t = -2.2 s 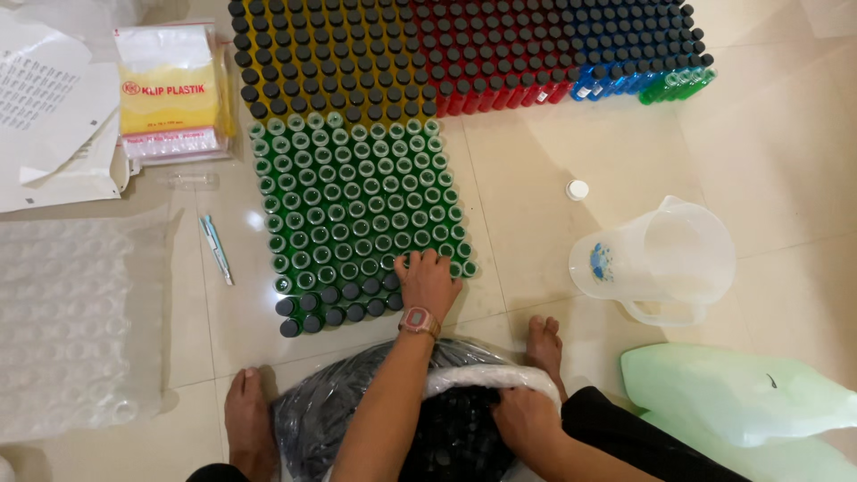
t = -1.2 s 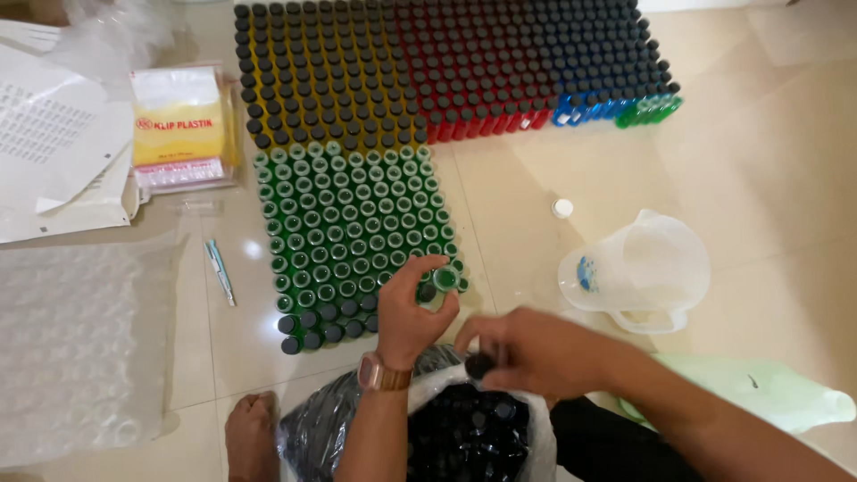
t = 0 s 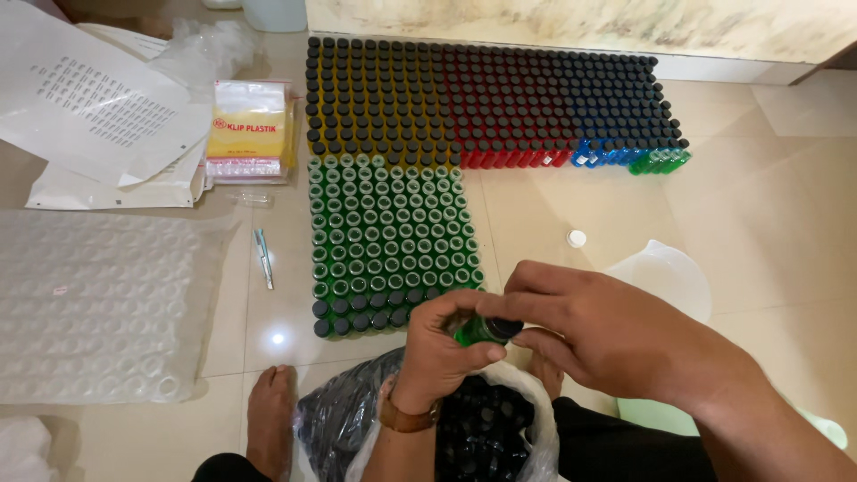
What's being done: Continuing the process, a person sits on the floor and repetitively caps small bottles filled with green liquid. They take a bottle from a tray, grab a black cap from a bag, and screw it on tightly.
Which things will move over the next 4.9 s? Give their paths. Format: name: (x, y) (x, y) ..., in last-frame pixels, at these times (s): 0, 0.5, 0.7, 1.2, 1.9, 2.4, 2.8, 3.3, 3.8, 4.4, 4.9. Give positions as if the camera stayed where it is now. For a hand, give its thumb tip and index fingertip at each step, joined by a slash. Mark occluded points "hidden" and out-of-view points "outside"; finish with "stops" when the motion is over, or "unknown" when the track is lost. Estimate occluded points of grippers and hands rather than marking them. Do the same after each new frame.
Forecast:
small bottle of green liquid: (477, 329) (488, 337) (495, 329) (492, 335) (499, 369) hidden hidden hidden (502, 313) (457, 285) (460, 295)
black bottle cap: (503, 325) (516, 327) (517, 314) (507, 329) hidden hidden hidden hidden (505, 294) (461, 282) (464, 293)
left hand: (503, 356)/(501, 313) (537, 371)/(529, 335) (532, 350)/(527, 326) (528, 353)/(525, 339) (538, 398)/(539, 375) (535, 361)/(510, 369) (522, 345)/(509, 344) (517, 335)/(509, 340) (534, 322)/(522, 300) (471, 302)/(467, 279) (462, 309)/(466, 291)
right hand: (522, 340)/(468, 312) (515, 355)/(499, 324) (507, 338)/(516, 323) (501, 353)/(513, 334) (491, 354)/(522, 352) (497, 330)/(524, 334) (492, 322)/(522, 329) (493, 315)/(516, 327) (485, 302)/(522, 296) (524, 313)/(552, 313) (526, 339)/(546, 328)

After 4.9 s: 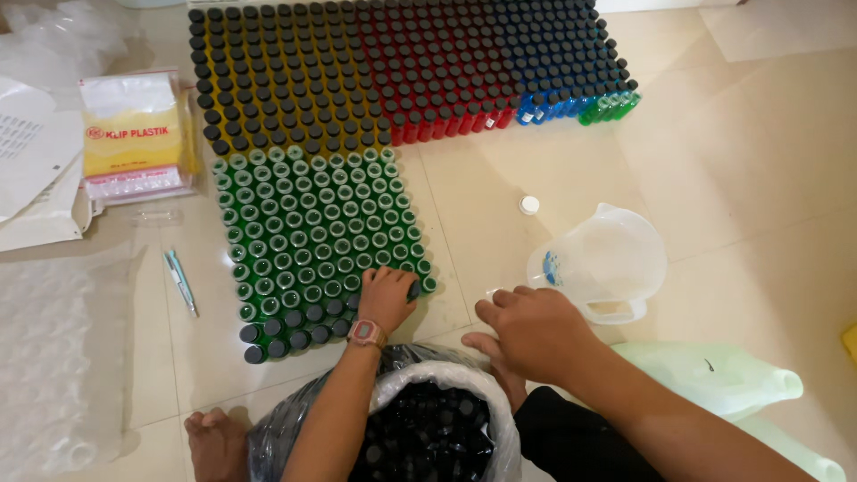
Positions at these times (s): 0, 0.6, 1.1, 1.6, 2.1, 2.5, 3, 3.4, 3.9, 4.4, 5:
small bottle of green liquid: (427, 285) (427, 285) (430, 284) (433, 279) (411, 296) (398, 342) (376, 362) (410, 394) (389, 396) (424, 405) (430, 426)
black bottle cap: hidden hidden hidden hidden hidden hidden (461, 410) (430, 370) (414, 362) (438, 399) (439, 428)
left hand: (415, 306)/(417, 285) (408, 291)/(410, 297) (420, 288)/(430, 286) (440, 291)/(437, 278) (442, 297)/(432, 267) (436, 345)/(427, 299) (413, 358)/(409, 306) (448, 384)/(452, 329) (435, 382)/(436, 328) (484, 413)/(467, 405) (481, 471)/(472, 450)
right hand: (470, 347)/(494, 328) (459, 373)/(479, 351) (461, 378)/(484, 359) (474, 422)/(477, 412) (467, 430)/(467, 432) (480, 423)/(473, 426) (456, 429)/(446, 433) (434, 407)/(455, 408) (421, 394)/(409, 376) (445, 432)/(417, 402) (418, 462)/(463, 410)

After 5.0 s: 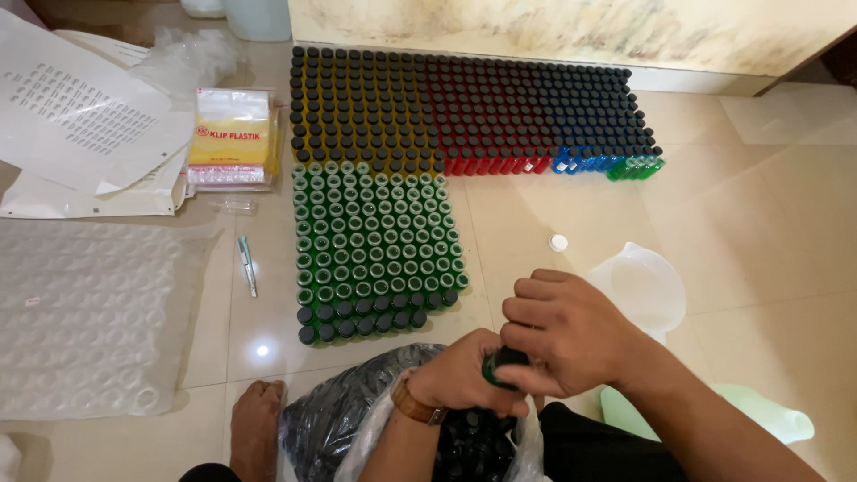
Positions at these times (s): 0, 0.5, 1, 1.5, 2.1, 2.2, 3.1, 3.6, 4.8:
small bottle of green liquid: (494, 371) (493, 373) hidden hidden hidden hidden (468, 306) (462, 303) (456, 307)
small bottle of green liquid: (305, 297) (305, 297) (305, 297) (305, 297) (305, 297) (305, 297) (311, 294) (301, 308) (296, 275)
black bottle cap: (510, 361) hidden hidden hidden hidden hidden (477, 303) (469, 303) (461, 303)
left hand: (531, 417)/(521, 405) (532, 403)/(522, 392) (519, 362)/(502, 369) (513, 355)/(498, 361) (501, 333)/(499, 340) (511, 329)/(498, 330) (336, 291)/(319, 276) (312, 311)/(296, 298) (305, 284)/(285, 267)
right hand: (496, 379)/(527, 354) (493, 361)/(516, 360) (495, 335)/(520, 339) (492, 329)/(518, 338) (495, 313)/(514, 335) (488, 307)/(512, 316) (479, 322)/(481, 305) (472, 318)/(470, 304) (440, 344)/(440, 332)

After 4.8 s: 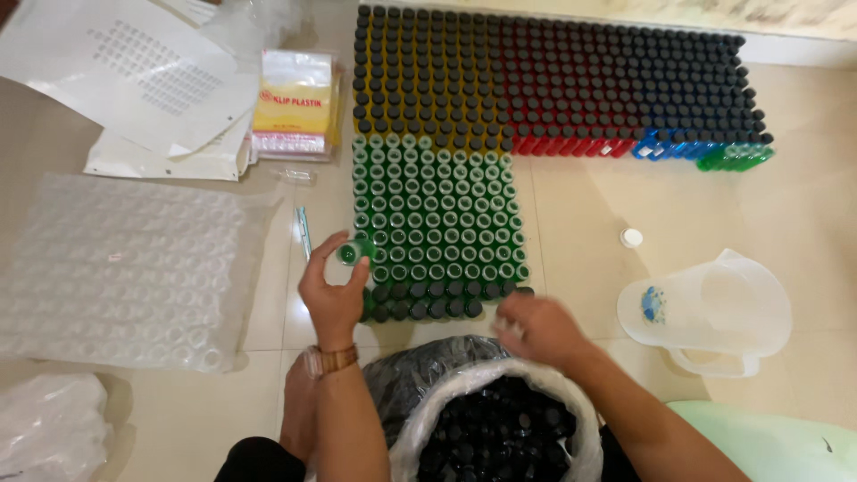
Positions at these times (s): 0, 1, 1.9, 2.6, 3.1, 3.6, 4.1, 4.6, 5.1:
small bottle of green liquid: (354, 253) (491, 365) (542, 406) (562, 447) (564, 437) (556, 433) (567, 426) (569, 427) (576, 447)
black bottle cap: hidden hidden (557, 357) (576, 413) (585, 406) (574, 402) (583, 394) (593, 390) (591, 419)
left hand: (365, 268)/(346, 248) (542, 341)/(523, 309) (587, 382)/(581, 355) (610, 456)/(598, 442) (617, 440)/(605, 419) (610, 442)/(602, 414) (605, 426)/(600, 408) (600, 422)/(620, 368) (628, 450)/(607, 431)
right hand: (497, 340)/(498, 327) (522, 442)/(503, 441) (553, 389)/(532, 338) (590, 439)/(563, 419) (589, 452)/(552, 393) (596, 431)/(553, 405) (593, 422)/(566, 395) (590, 429)/(571, 367) (606, 448)/(578, 429)

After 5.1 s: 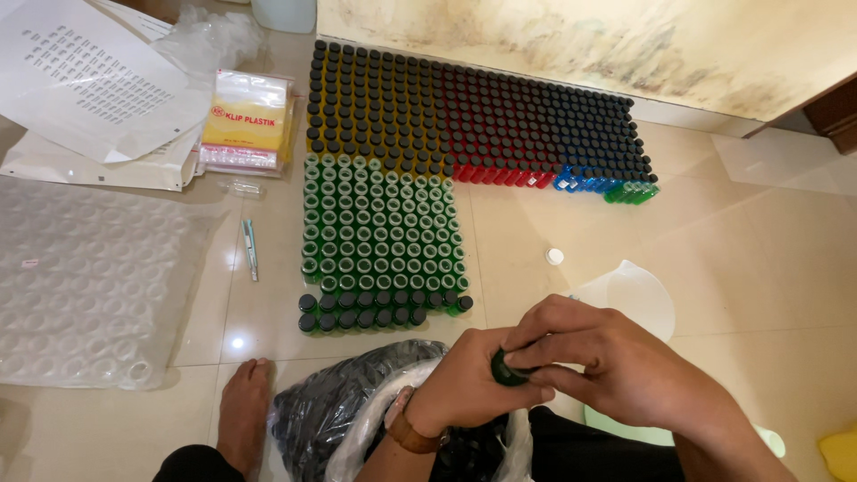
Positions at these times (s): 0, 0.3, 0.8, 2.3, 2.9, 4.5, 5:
small bottle of green liquid: (505, 368) (507, 369) (503, 383) (497, 357) (443, 303) (305, 290) (308, 287)
black bottle cap: (518, 361) (523, 362) (520, 379) hidden (448, 287) (305, 286) (308, 285)
left hand: (548, 396)/(533, 385) (547, 385)/(560, 338) (548, 419)/(523, 404) (515, 362)/(507, 360) (455, 317)/(457, 287) (318, 300)/(303, 287) (332, 292)/(314, 277)
right hand: (530, 383)/(508, 371) (525, 382)/(505, 369) (520, 413)/(500, 375) (507, 325)/(527, 352) (498, 324)/(527, 337) (481, 443)/(478, 429) (455, 472)/(457, 450)

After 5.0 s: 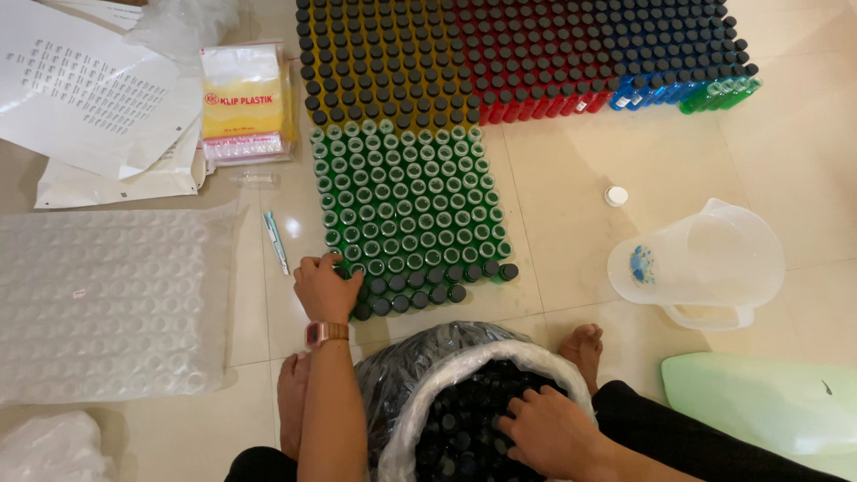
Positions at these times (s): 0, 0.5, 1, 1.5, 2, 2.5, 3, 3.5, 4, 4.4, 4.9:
small bottle of green liquid: (356, 270) (353, 270) (349, 256) (437, 322) (462, 309) (479, 296) (475, 289) (477, 298) (483, 317) (484, 305) (504, 353)
black bottle cap: hidden hidden hidden hidden hidden (540, 314) (501, 283) (493, 290) (491, 308) (497, 293) (510, 354)
left hand: (361, 280)/(341, 266) (360, 282)/(347, 272) (364, 272)/(347, 249) (451, 337)/(457, 303) (474, 324)/(472, 291) (496, 306)/(490, 276) (498, 295)/(489, 265) (507, 307)/(500, 274) (518, 323)/(512, 326) (516, 310)/(508, 316) (543, 381)/(533, 373)
right hand: (512, 462)/(512, 437) (514, 458)/(515, 433) (514, 431)/(483, 389) (491, 402)/(487, 396) (497, 408)/(479, 403) (553, 346)/(530, 317) (515, 306)/(494, 282) (508, 309)/(487, 293) (502, 327)/(495, 316) (489, 313)/(509, 299) (489, 365)/(517, 337)

